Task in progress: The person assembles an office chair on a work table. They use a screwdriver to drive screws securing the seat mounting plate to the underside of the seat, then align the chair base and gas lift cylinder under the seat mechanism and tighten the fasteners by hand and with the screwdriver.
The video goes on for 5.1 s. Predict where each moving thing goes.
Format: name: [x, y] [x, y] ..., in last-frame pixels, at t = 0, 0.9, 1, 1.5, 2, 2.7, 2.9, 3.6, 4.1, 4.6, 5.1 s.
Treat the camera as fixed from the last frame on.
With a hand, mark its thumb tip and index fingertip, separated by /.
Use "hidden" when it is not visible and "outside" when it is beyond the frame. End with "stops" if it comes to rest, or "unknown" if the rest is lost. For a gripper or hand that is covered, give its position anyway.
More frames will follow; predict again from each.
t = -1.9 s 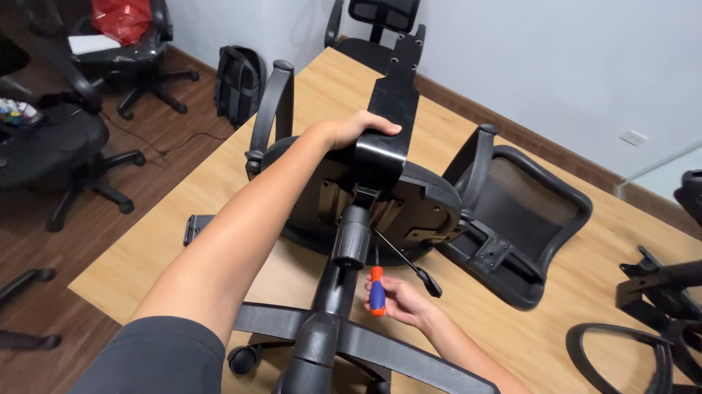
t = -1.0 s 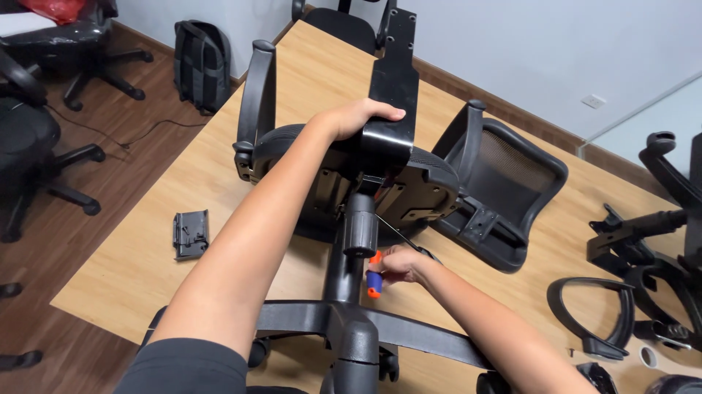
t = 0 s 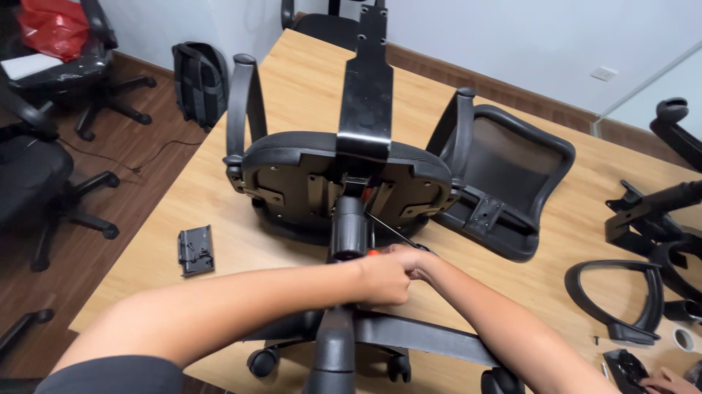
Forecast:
orange and blue screwdriver: [373, 254] [375, 261] [375, 262] [378, 260] [380, 259] [375, 257] [375, 256] [383, 271] [389, 275] [380, 274] [379, 270]
black office chair with wheeled base, no backrest: [350, 217] [350, 217] [350, 217] [350, 217] [350, 217] [350, 217] [350, 217] [350, 217] [359, 213] stops
left hand: [375, 298]/[380, 294] [381, 304]/[381, 304] [380, 303]/[381, 304] [390, 298]/[389, 297] [392, 296]/[389, 296] [385, 289]/[384, 291] [377, 292]/[384, 290] [420, 227]/[413, 224] [381, 155]/[340, 108] [374, 175]/[357, 144] [360, 174]/[360, 162]
right hand: [390, 264]/[387, 267] [372, 267]/[375, 271] [372, 267]/[375, 271] [379, 266]/[382, 264] [378, 261]/[374, 261] [379, 261]/[374, 251] [379, 261]/[375, 251] [373, 245]/[369, 241] [368, 248]/[369, 232] [367, 225]/[360, 232] [372, 222]/[354, 218]

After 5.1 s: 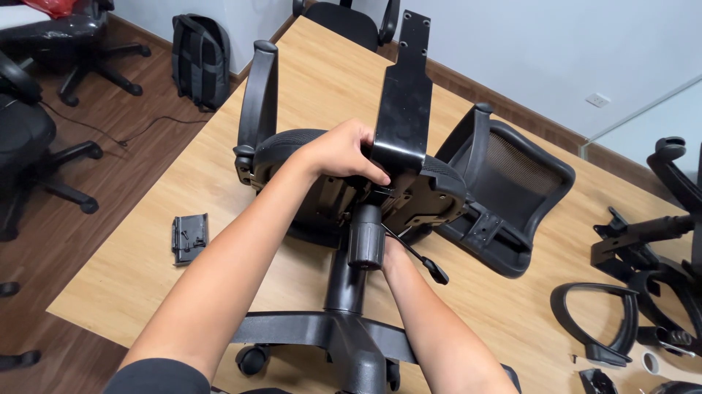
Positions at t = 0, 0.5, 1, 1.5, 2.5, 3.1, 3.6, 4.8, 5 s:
orange and blue screwdriver: [377, 276] [375, 272] [414, 290] [452, 259] [396, 228] [406, 232] [409, 238] [420, 245] [424, 245]
black office chair with wheeled base, no backrest: [366, 219] [368, 218] [373, 219] [371, 219] [376, 225] [390, 231] [400, 236] stops
small black screw: hidden hidden hidden [419, 199] [376, 169] hidden hidden hidden hidden
left hand: [383, 182]/[383, 168] [379, 184]/[384, 169] [382, 187]/[382, 173] [378, 195]/[376, 180] [367, 171]/[372, 166] [217, 212]/[218, 210] [203, 240]/[205, 236] [364, 171]/[357, 150] [407, 177]/[413, 169]
right hand: [375, 225]/[357, 220] [375, 229]/[363, 230] [379, 266]/[385, 271] [425, 211]/[422, 206] [375, 179]/[376, 175] [374, 189]/[381, 191] [381, 193]/[386, 194] [390, 197]/[393, 197] [395, 200]/[397, 199]

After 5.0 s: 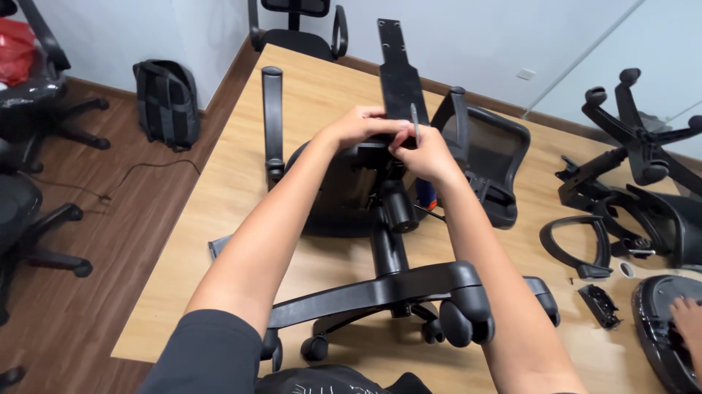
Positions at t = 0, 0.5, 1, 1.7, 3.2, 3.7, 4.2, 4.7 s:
orange and blue screwdriver: [423, 178] [437, 178] [440, 170] [343, 237] [345, 257] stops
black office chair with wheeled base, no backrest: [389, 199] [396, 194] [375, 194] [373, 200] stops
left hand: [400, 125]/[401, 123] [402, 121]/[399, 130] [400, 130]/[399, 136] [399, 137]/[398, 140] [394, 140]/[391, 143] [396, 139]/[387, 144] [395, 141]/[380, 143] [396, 141]/[388, 146]
right hand: [393, 150]/[395, 148] [397, 154]/[399, 149] [390, 137]/[395, 138] [334, 223]/[334, 212] [338, 246]/[339, 248] [339, 246]/[340, 247] [338, 247]/[344, 247] [335, 243]/[336, 254]

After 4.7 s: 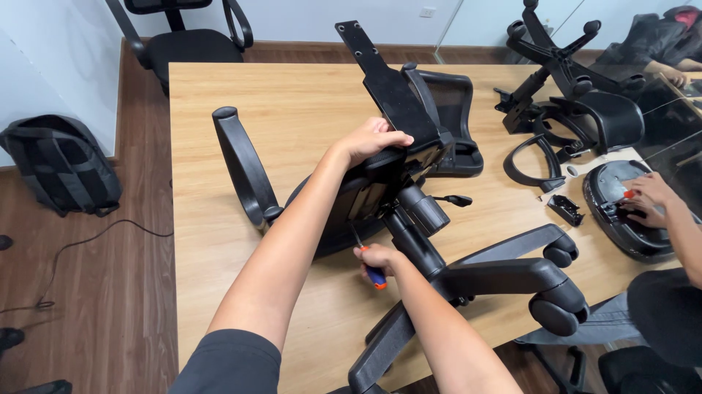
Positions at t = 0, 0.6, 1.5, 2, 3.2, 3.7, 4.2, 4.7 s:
black office chair with wheeled base, no backrest: [401, 208] [401, 208] [398, 208] [399, 208] [399, 210] [397, 206] [387, 198] [383, 200]
right hand: [354, 251]/[359, 261] [358, 266]/[373, 254] [354, 265]/[370, 256] [360, 259]/[360, 256] [362, 258]/[372, 257] [357, 252]/[361, 262] [350, 260]/[359, 262] [360, 255]/[368, 260]

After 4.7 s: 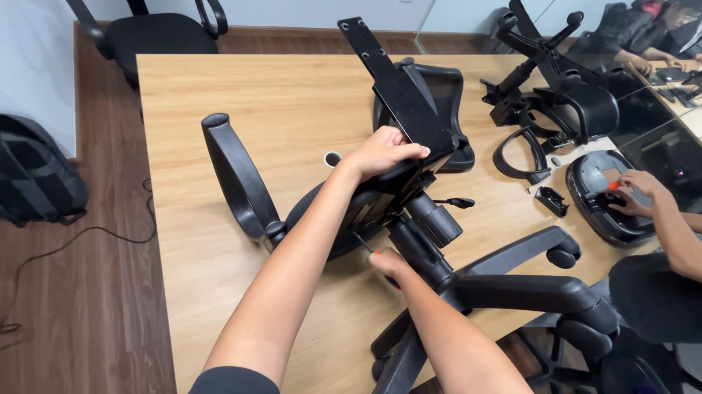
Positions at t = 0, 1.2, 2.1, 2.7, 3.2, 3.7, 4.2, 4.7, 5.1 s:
right hand: [369, 262]/[376, 266] [364, 258]/[366, 269] [363, 265]/[365, 272] [365, 265]/[375, 273] [372, 264]/[373, 270] [371, 272]/[382, 264] [366, 264]/[380, 268] [373, 269]/[372, 269] [364, 277]/[382, 264]

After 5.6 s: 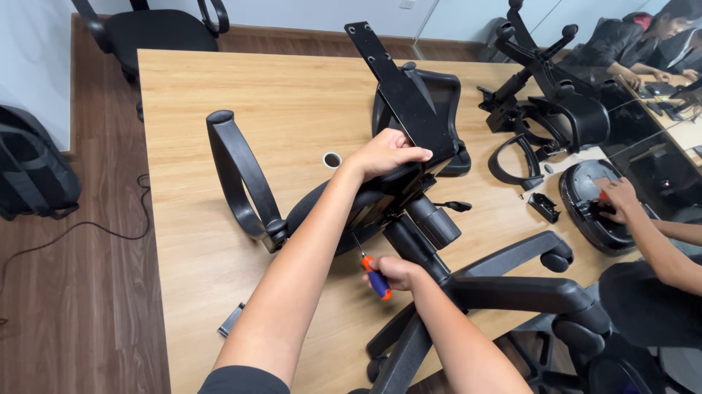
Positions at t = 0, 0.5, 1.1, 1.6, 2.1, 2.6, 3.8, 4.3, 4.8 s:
orange and blue screwdriver: [370, 268] [366, 269] [370, 266] [372, 265] [373, 264] [372, 258] [369, 254] [367, 263] [365, 260]

